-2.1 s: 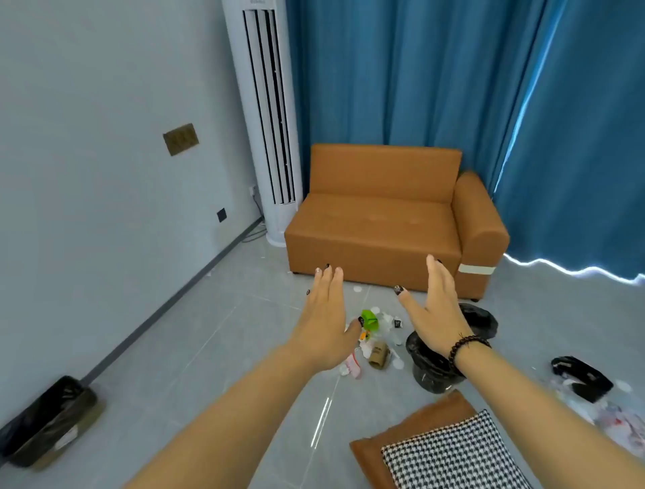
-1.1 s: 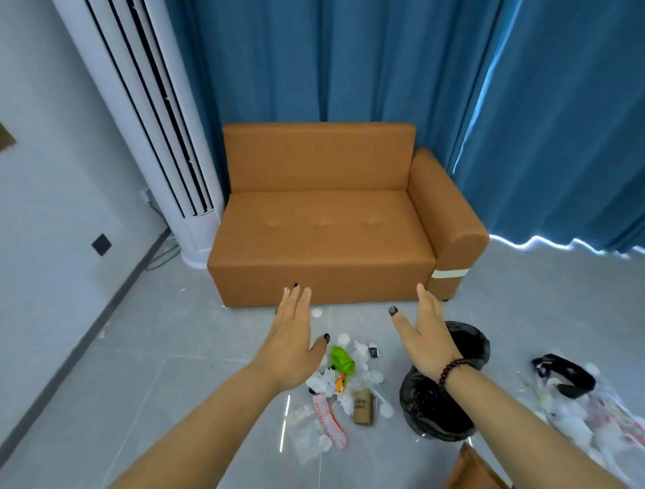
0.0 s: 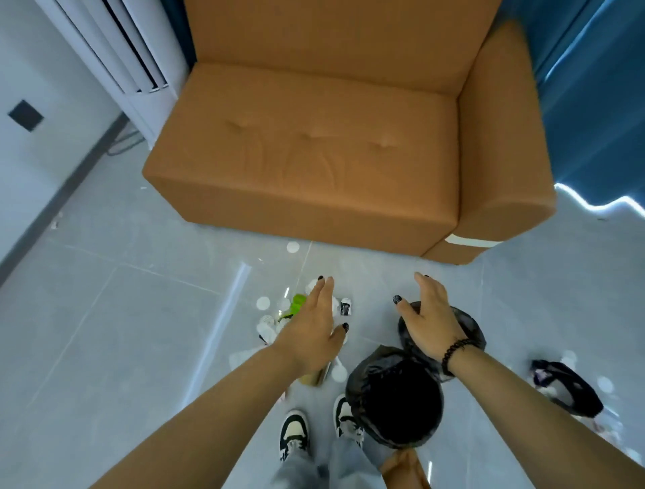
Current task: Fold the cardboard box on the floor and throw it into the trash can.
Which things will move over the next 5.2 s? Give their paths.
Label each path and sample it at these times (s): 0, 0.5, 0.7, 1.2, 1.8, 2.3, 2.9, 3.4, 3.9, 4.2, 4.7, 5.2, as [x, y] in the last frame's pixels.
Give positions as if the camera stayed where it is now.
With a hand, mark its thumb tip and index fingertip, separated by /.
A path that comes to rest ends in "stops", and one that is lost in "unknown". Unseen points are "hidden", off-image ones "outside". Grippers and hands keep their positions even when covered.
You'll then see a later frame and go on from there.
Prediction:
round mesh trash can with black liner: [395, 398] [395, 398] [395, 398] [392, 405] [390, 396] [400, 363] [410, 339] stops
second trash can with black liner: [456, 333] [456, 333] [456, 333] [442, 336] [444, 337] [452, 302] [473, 240] stops
brown printed cardboard piece: [314, 378] [314, 378] [314, 378] [314, 378] [314, 378] [314, 378] [314, 378] [315, 369] [316, 371] [316, 364] [307, 361] [319, 393]
left hand: [344, 322]/[329, 275] [369, 349]/[364, 316] [372, 362]/[369, 335] [369, 381]/[361, 374] [358, 377]/[358, 373] [368, 358]/[366, 354] [358, 363]/[356, 363] [305, 375]/[302, 369] [313, 381]/[301, 360] [315, 382]/[302, 357] [303, 398]/[294, 371] [308, 417]/[319, 407]
right hand: [398, 295]/[417, 269] [403, 333]/[414, 320] [407, 346]/[412, 337] [427, 358]/[429, 354] [434, 366]/[437, 371] [439, 323]/[438, 330] [376, 333]/[373, 321] [325, 359]/[323, 354] [312, 368]/[312, 358] [312, 364]/[317, 359] [310, 363]/[314, 358] [321, 386]/[327, 385]

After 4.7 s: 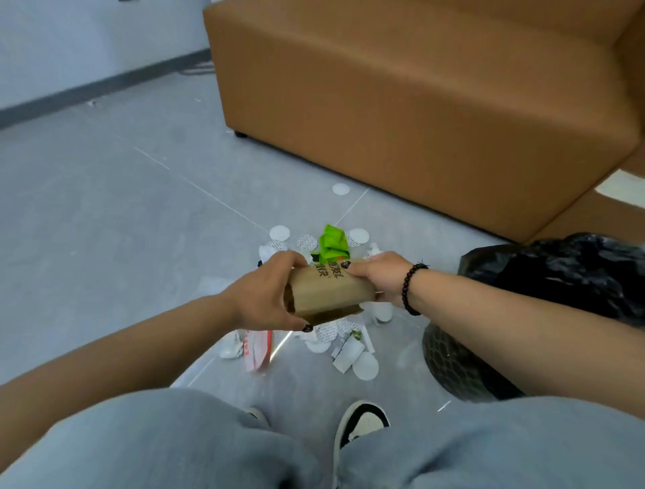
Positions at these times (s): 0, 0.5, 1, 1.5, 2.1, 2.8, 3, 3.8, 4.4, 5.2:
brown printed cardboard piece: [329, 290] [366, 273] [377, 242] [396, 330] [420, 328] [422, 277] [417, 273] [418, 273] [415, 249] [409, 269]
left hand: [307, 325]/[307, 267] [336, 261]/[388, 205] [453, 119]/[397, 86] [458, 108]/[394, 152] [409, 151]/[399, 147] [427, 199]/[421, 159] [378, 203]/[423, 152] [427, 169]/[410, 184] [407, 241]/[408, 155] [428, 164]/[409, 198]
right hand: [340, 270]/[347, 272] [390, 208]/[406, 210] [488, 57]/[476, 45] [489, 165]/[470, 146] [502, 156]/[483, 110] [547, 159]/[508, 132] [558, 179]/[499, 157] [532, 165]/[514, 136] [526, 207]/[500, 163] [510, 211]/[517, 170]

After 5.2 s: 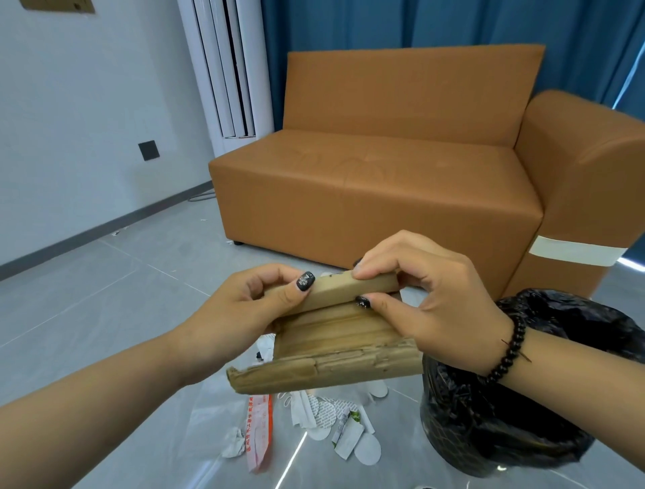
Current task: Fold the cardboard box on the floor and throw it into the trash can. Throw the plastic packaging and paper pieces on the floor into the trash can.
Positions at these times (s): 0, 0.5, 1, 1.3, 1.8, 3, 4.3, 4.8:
brown printed cardboard piece: [333, 333] [329, 331] [335, 313] [335, 324] [338, 316] [406, 304] hidden hidden
left hand: [316, 278]/[321, 292] [315, 288]/[313, 271] [323, 307]/[323, 273] [319, 303]/[325, 280] [335, 324]/[328, 282] [336, 354]/[333, 321] [373, 386]/[379, 372] [330, 385]/[331, 372]
right hand: [366, 293]/[357, 276] [362, 303]/[349, 256] [366, 295]/[351, 264] [365, 304]/[351, 273] [363, 300]/[354, 282] [415, 301]/[410, 277] [459, 351]/[453, 334] [381, 378]/[374, 373]

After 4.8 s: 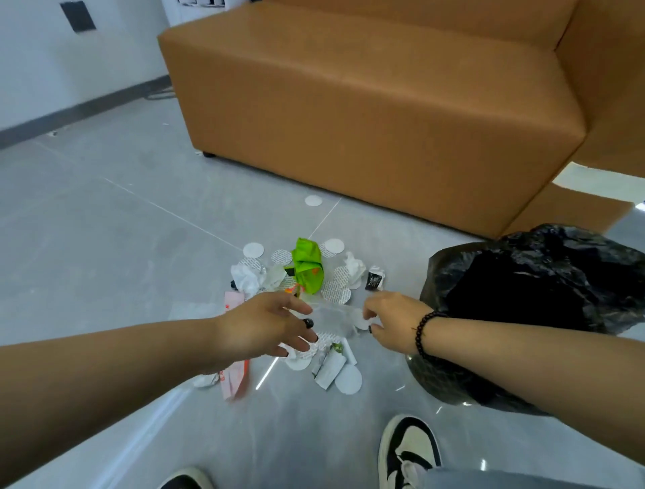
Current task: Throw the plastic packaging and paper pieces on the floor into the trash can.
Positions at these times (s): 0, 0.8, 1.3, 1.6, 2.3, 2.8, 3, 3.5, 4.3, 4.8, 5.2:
small white paper packet: [329, 366] [322, 368] [291, 277] [314, 255] [368, 266] [502, 327] [492, 343] hidden hidden hidden hidden
long orange and white plastic wrapper: [235, 368] [235, 368] [235, 368] [235, 368] [235, 368] [235, 368] [235, 368] [235, 368] [235, 368] [227, 349] [226, 343]
left hand: [313, 334]/[314, 316] [246, 365]/[256, 361] [261, 247]/[265, 263] [284, 169]/[325, 237] [284, 301]/[300, 272] [311, 347]/[333, 336] [300, 341]/[320, 334] [276, 323]/[287, 317] [248, 397]/[246, 388] [266, 402]/[254, 386] [285, 395]/[262, 372]
right hand: [371, 320]/[364, 314] [339, 353]/[336, 359] [306, 253]/[302, 255] [353, 201]/[340, 205] [410, 246]/[397, 233] [524, 310]/[521, 311] [511, 318]/[503, 304] [343, 358]/[337, 346] [343, 425]/[340, 419] [328, 424]/[325, 416] [319, 443]/[315, 435]

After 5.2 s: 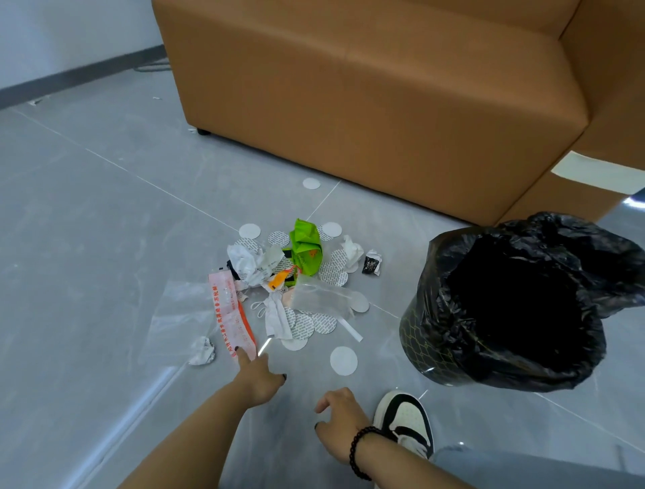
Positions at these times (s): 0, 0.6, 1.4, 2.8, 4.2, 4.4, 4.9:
long orange and white plastic wrapper: [232, 315] [283, 287] [558, 263] [293, 271] [499, 277] [518, 296] [480, 306]
left hand: [285, 372]/[262, 349] [262, 299]/[271, 307] [350, 254]/[377, 105] [272, 301]/[288, 266] [277, 339]/[285, 305] [287, 340]/[299, 319] [288, 325]/[293, 298]
right hand: [319, 418]/[315, 410] [318, 349]/[325, 317] [418, 246]/[406, 233] [310, 251]/[309, 189] [508, 264]/[508, 263] [531, 284]/[527, 284] [494, 290]/[486, 289]

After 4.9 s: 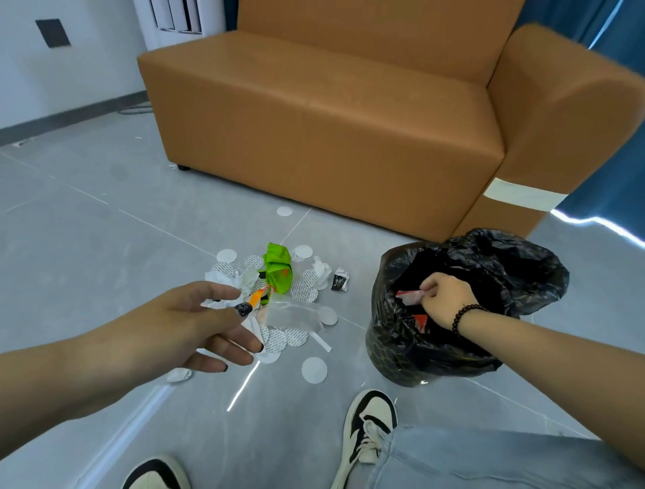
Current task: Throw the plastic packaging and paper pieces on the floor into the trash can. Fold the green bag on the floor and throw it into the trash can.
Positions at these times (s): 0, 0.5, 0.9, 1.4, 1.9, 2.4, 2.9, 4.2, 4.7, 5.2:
long orange and white plastic wrapper: [415, 305] hidden hidden hidden hidden [405, 325] stops
green bag with black handles: [277, 267] [277, 267] [277, 267] [269, 257] [272, 262] [305, 222] [287, 258] [235, 345] [221, 353] [238, 359]
left hand: [242, 314]/[248, 296] [244, 322]/[248, 303] [250, 317]/[257, 290] [224, 263]/[222, 242] [198, 268]/[200, 250] [209, 243]/[208, 223] [252, 207]/[229, 160] [216, 278]/[238, 243] [232, 271]/[217, 255] [259, 288]/[235, 255]
right hand: [427, 292]/[421, 292] [399, 335]/[374, 309] [332, 308]/[328, 293] [275, 284]/[265, 271] [286, 285]/[282, 271] [312, 204]/[307, 190] [359, 167]/[342, 148] [247, 236]/[253, 226] [245, 260]/[231, 200] [274, 257]/[259, 223]

